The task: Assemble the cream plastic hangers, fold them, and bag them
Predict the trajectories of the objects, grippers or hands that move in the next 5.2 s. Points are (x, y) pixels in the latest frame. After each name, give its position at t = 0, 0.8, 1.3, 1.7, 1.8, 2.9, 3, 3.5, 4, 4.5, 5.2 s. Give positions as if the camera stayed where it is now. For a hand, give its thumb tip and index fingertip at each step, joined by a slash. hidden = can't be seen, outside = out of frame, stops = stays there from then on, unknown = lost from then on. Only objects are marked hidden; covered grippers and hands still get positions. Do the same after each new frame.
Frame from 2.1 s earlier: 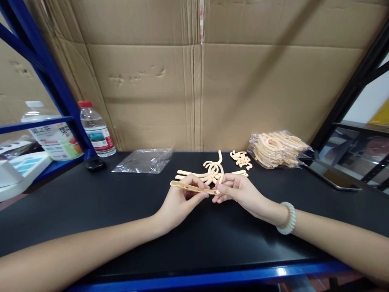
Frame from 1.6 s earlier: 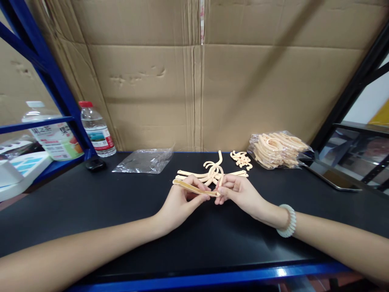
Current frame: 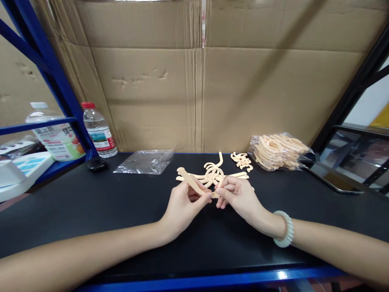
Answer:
cream plastic hanger with hook: (200, 191) (204, 191) (200, 190) (203, 191) (203, 191) (204, 196) (204, 196) (203, 198) (200, 196) (200, 189) (218, 195)
cream plastic hanger arm: (221, 160) (221, 160) (220, 160) (234, 159) (224, 166) (229, 174) (229, 178) (223, 180) (220, 176) (232, 186) (236, 197)
left hand: (214, 194)/(205, 190) (218, 195)/(210, 190) (215, 194)/(210, 190) (215, 194)/(210, 191) (215, 195)/(210, 191) (219, 204)/(213, 199) (219, 205)/(213, 201) (219, 207)/(213, 203) (217, 199)/(209, 198) (208, 188)/(201, 188) (191, 199)/(189, 203)
right hand: (212, 188)/(220, 192) (222, 167)/(217, 171) (221, 160)/(218, 162) (230, 162)/(227, 160) (230, 170)/(225, 167) (219, 196)/(217, 191) (219, 199)/(216, 193) (216, 204)/(216, 201) (212, 202)/(223, 200) (233, 191)/(233, 184) (246, 196)/(248, 194)

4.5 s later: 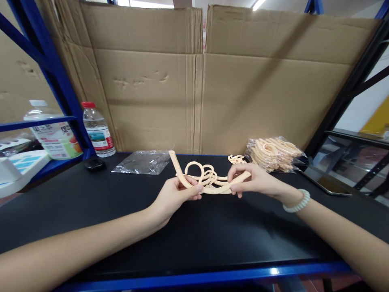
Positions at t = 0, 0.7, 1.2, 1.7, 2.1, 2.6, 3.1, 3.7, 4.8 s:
cream plastic hanger with hook: (198, 188) (215, 194) (213, 186) (208, 179) stops
cream plastic hanger arm: (229, 186) (231, 197) (228, 191) (222, 182) (222, 181) (222, 181) (222, 180) (223, 178) (227, 181)
cream plastic hanger with hook: (210, 182) (210, 182) (212, 180) (210, 175) stops
left hand: (206, 188)/(199, 188) (189, 198)/(188, 202) (190, 186)/(193, 190) (187, 180)/(188, 185) (186, 180)/(190, 182) (186, 180)/(190, 182) (188, 179)/(191, 182) (188, 180)/(192, 184) (193, 184)/(195, 186)
right hand: (230, 190)/(229, 184) (242, 197)/(244, 195) (239, 190)/(240, 192) (233, 181)/(232, 183) (233, 181)/(229, 181) (233, 181)/(230, 181) (233, 179)/(230, 179) (233, 176)/(230, 177) (254, 156)/(251, 158)

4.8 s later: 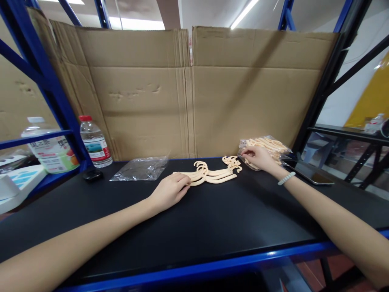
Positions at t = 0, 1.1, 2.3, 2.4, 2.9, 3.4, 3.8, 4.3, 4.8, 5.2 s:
cream plastic hanger with hook: (205, 178) (205, 178) (205, 178) (205, 178) (205, 178) (205, 178) (205, 178) (205, 180) (204, 175) (201, 169)
cream notched hanger end piece: hidden hidden hidden hidden hidden hidden (239, 161) (243, 161) (232, 156) (242, 155)
right hand: (244, 155)/(241, 157) (240, 169)/(238, 170) (244, 169)/(241, 170) (244, 171)/(240, 171) (240, 172)/(237, 172) (238, 171)/(236, 173) (240, 161)/(237, 163) (245, 152)/(244, 153) (238, 158)/(237, 160) (235, 169)/(237, 167)

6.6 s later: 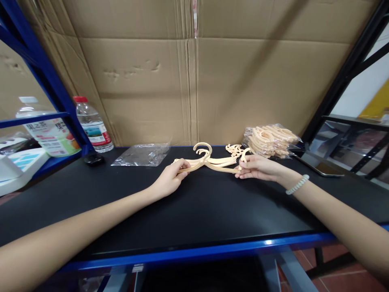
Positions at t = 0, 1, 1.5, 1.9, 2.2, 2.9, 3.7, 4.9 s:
cream plastic hanger with hook: (206, 162) (205, 162) (201, 158) (198, 152) (199, 146) (204, 180) (205, 177) (205, 164)
cream plastic hanger arm: (222, 170) (221, 168) (219, 165) (218, 157) (219, 152) (223, 182) (219, 180) (221, 168)
cream notched hanger end piece: (244, 156) (242, 153) (245, 152) (249, 150) (253, 150) (250, 175) (260, 172) hidden
left hand: (187, 173)/(189, 171) (186, 173)/(189, 171) (186, 170)/(190, 167) (185, 167)/(188, 163) (182, 160)/(184, 160) (183, 184)/(180, 188) (204, 188)/(195, 162) (193, 176)/(198, 169)
right hand: (237, 166)/(242, 167) (233, 166)/(240, 166) (232, 162)/(239, 161) (240, 155)/(241, 154) (253, 147)/(251, 145) (252, 176)/(253, 174) (217, 187)/(216, 160) (224, 156)/(220, 157)

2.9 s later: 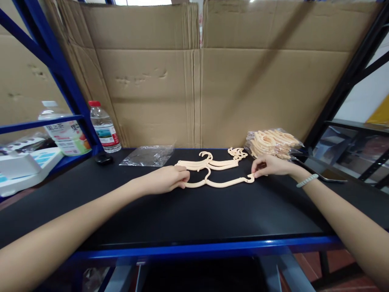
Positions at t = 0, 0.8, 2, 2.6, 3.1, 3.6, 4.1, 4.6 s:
cream plastic hanger with hook: (206, 181) (207, 178) (207, 166) (207, 167) (207, 169) (206, 176) stops
cream plastic hanger arm: (225, 184) (221, 182) (223, 170) (224, 170) (223, 173) (223, 179) stops
cream notched hanger end piece: (251, 178) (264, 174) hidden (253, 167) (248, 172) (255, 176) stops
left hand: (186, 183)/(183, 187) (206, 188)/(198, 164) (196, 176)/(201, 171) (185, 163)/(188, 162) (191, 173)/(193, 174) (188, 174)/(189, 172) (184, 160)/(188, 158) (185, 162)/(188, 159)
right hand: (253, 178)/(254, 176) (218, 187)/(218, 162) (226, 159)/(222, 159) (251, 150)/(248, 153) (238, 175)/(235, 173) (238, 173)/(237, 172) (244, 155)/(237, 156) (241, 156)/(237, 158)

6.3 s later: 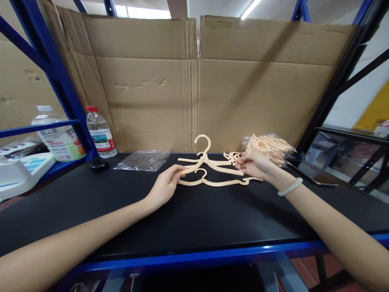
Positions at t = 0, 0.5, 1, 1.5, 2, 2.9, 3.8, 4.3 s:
cream plastic hanger with hook: (205, 159) (204, 161) (204, 161) (203, 159) (198, 154) (205, 182) (204, 178) (204, 178)
cream notched hanger end piece: (246, 152) (247, 151) (244, 158) (243, 158) (248, 150) (249, 179) (250, 175) (250, 175)
left hand: (181, 173)/(187, 171) (181, 173)/(185, 171) (181, 174)/(185, 172) (180, 173)/(185, 171) (179, 171)/(182, 171) (181, 186)/(180, 189) (184, 184)/(189, 183) (183, 183)/(188, 182)
right hand: (237, 158)/(243, 158) (240, 165)/(239, 166) (238, 169)/(243, 170) (235, 173)/(241, 170) (242, 155)/(240, 153) (252, 182)/(254, 180) (245, 168)/(246, 170) (246, 165)/(247, 169)

